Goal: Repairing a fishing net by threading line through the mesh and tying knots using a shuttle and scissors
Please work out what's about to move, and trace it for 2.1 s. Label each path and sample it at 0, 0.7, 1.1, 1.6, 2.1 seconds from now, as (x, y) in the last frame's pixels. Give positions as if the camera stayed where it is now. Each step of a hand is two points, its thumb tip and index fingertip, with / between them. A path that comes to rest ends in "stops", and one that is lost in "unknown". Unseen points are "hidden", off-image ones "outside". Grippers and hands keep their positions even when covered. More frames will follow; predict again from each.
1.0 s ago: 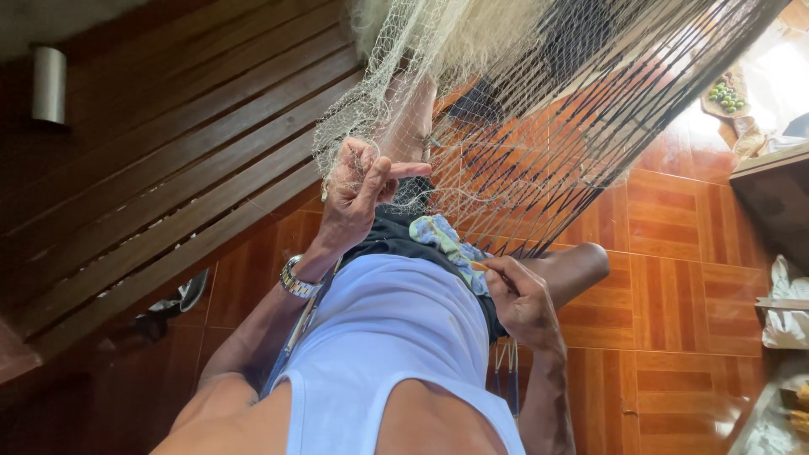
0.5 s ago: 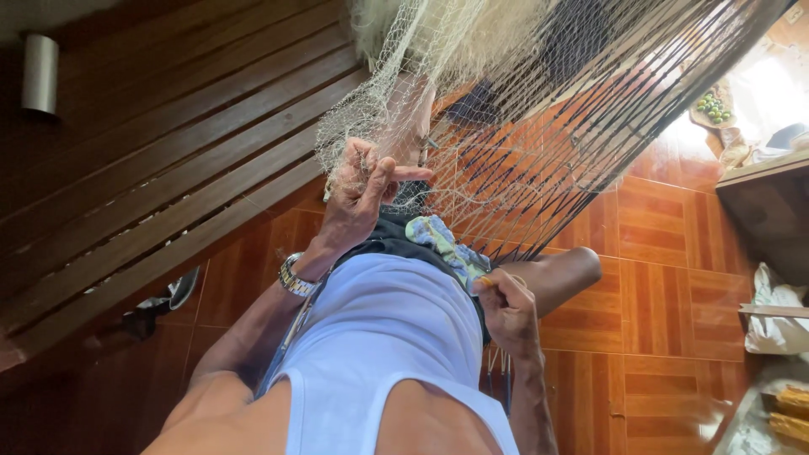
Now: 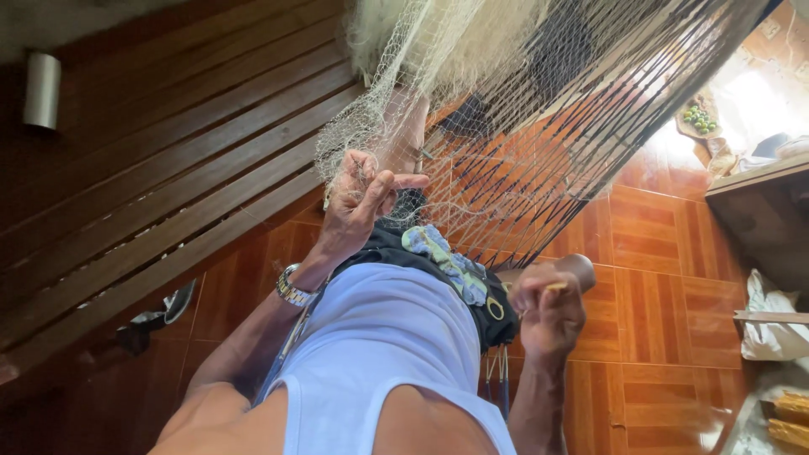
small wooden netting shuttle: (551, 288) (485, 286) (449, 198) (431, 186) (426, 186)
left hand: (387, 174)/(377, 178) (411, 184)/(383, 172) (409, 185)/(382, 173) (412, 190)/(385, 176) (401, 184)/(375, 168)
right hand: (554, 291)/(531, 285) (473, 296)/(465, 293) (478, 202)/(462, 194) (452, 181)/(442, 178) (452, 187)/(439, 180)

